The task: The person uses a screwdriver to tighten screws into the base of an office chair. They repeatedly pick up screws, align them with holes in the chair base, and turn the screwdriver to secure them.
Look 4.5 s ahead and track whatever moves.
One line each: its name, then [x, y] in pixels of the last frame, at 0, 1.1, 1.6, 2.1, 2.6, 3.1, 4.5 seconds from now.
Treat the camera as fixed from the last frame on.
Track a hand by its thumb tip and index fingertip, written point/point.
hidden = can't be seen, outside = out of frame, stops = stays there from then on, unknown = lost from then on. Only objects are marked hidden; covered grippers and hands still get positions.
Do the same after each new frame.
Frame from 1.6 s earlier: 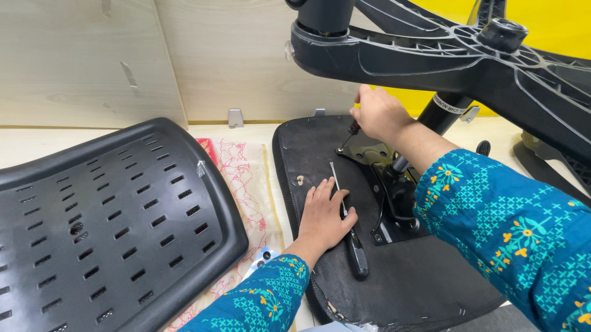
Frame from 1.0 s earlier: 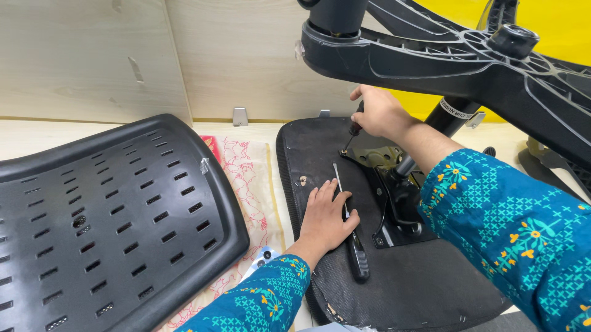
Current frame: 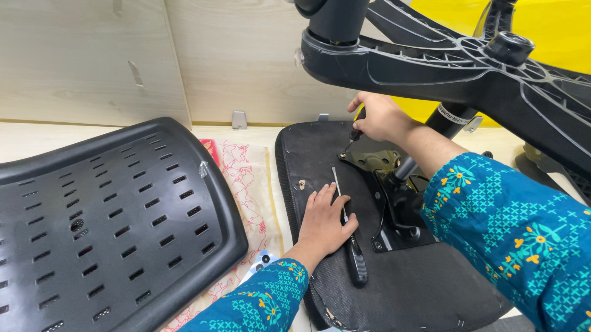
left hand: [354, 216]/[346, 197] [355, 217]/[347, 197] [355, 216]/[345, 195] [348, 211]/[340, 194] stops

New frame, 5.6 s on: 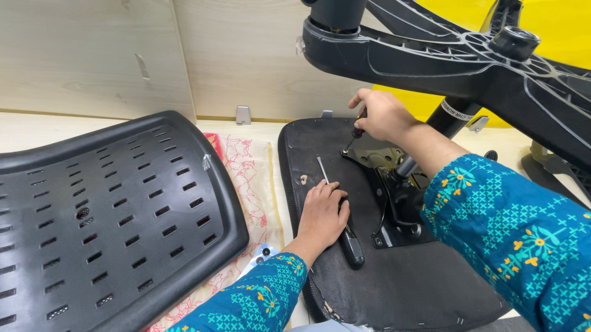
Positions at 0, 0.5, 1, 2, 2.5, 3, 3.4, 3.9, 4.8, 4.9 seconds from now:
black and red Phillips screwdriver: [357, 131] [357, 133] [358, 132] [363, 133] [362, 134] [362, 135] [366, 137] [366, 186] [363, 199] [363, 200]
left hand: [347, 203]/[343, 194] [347, 203]/[343, 194] [346, 203]/[342, 194] [347, 202]/[344, 193] [347, 201]/[344, 193] [347, 203]/[344, 195] [347, 203]/[345, 195] [344, 202]/[342, 186] [336, 151]/[340, 147] [336, 152]/[339, 147]
right hand: [360, 124]/[357, 107] [358, 126]/[356, 111] [355, 119]/[359, 113] [359, 118]/[372, 108] [357, 121]/[369, 110] [362, 126]/[368, 112] [369, 144]/[367, 125] [365, 202]/[376, 187] [361, 212]/[359, 209] [361, 212]/[359, 210]

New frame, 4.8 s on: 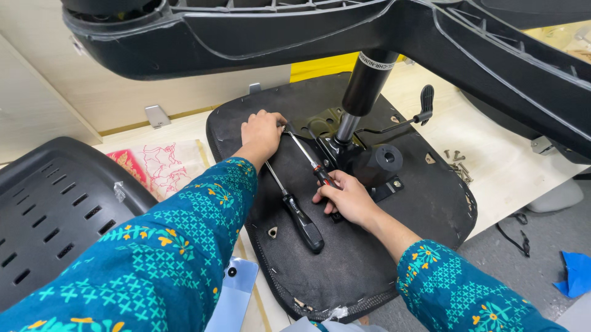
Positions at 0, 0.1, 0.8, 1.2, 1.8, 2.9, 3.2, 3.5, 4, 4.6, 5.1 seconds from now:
black and red Phillips screwdriver: [320, 173] [321, 174] [323, 175] [326, 174] [348, 189] [476, 202] [510, 192] [508, 182] [477, 176] [471, 177] [468, 176]
black office chair seat with wheeled base: [343, 160] [343, 160] [343, 160] [343, 160] [343, 160] [355, 171] [368, 170] [367, 168] [357, 168] stops
small metal screw: [283, 125] [283, 126] [283, 124] [299, 154] [326, 198] hidden hidden hidden hidden hidden hidden
left hand: [281, 128]/[284, 122] [282, 129]/[284, 123] [283, 121]/[276, 123] [295, 154]/[290, 147] [321, 197]/[318, 192] [338, 215]/[291, 185] [341, 217]/[289, 191] [341, 216]/[284, 200] [343, 228]/[295, 215] [350, 225]/[308, 214] [346, 224]/[305, 216]
right hand: [322, 188]/[320, 184] [322, 188]/[320, 185] [322, 190]/[321, 186] [315, 187]/[321, 189] [328, 193]/[324, 194] [442, 209]/[448, 206] [482, 189]/[483, 194] [485, 181]/[485, 184] [459, 181]/[461, 183] [455, 182]/[454, 182] [453, 180]/[449, 180]

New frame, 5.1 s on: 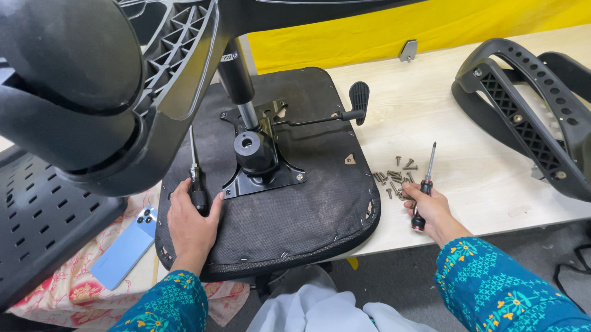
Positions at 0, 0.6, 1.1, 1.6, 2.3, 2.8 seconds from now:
black and red Phillips screwdriver: [426, 186] [431, 190] [443, 181] [448, 172] [368, 149] [362, 146]
small metal screw: hidden [408, 184] [421, 178] [430, 172] [350, 159] [351, 153]
left hand: [222, 195]/[186, 180] [224, 195]/[184, 181] [219, 200]/[176, 183] [340, 184]/[328, 173] [344, 149]/[343, 152] [353, 153]/[349, 152]
right hand: [405, 187]/[406, 187] [412, 188]/[410, 188] [421, 182]/[426, 185] [429, 176]/[432, 178] [353, 161]/[358, 157] [351, 159]/[355, 157]

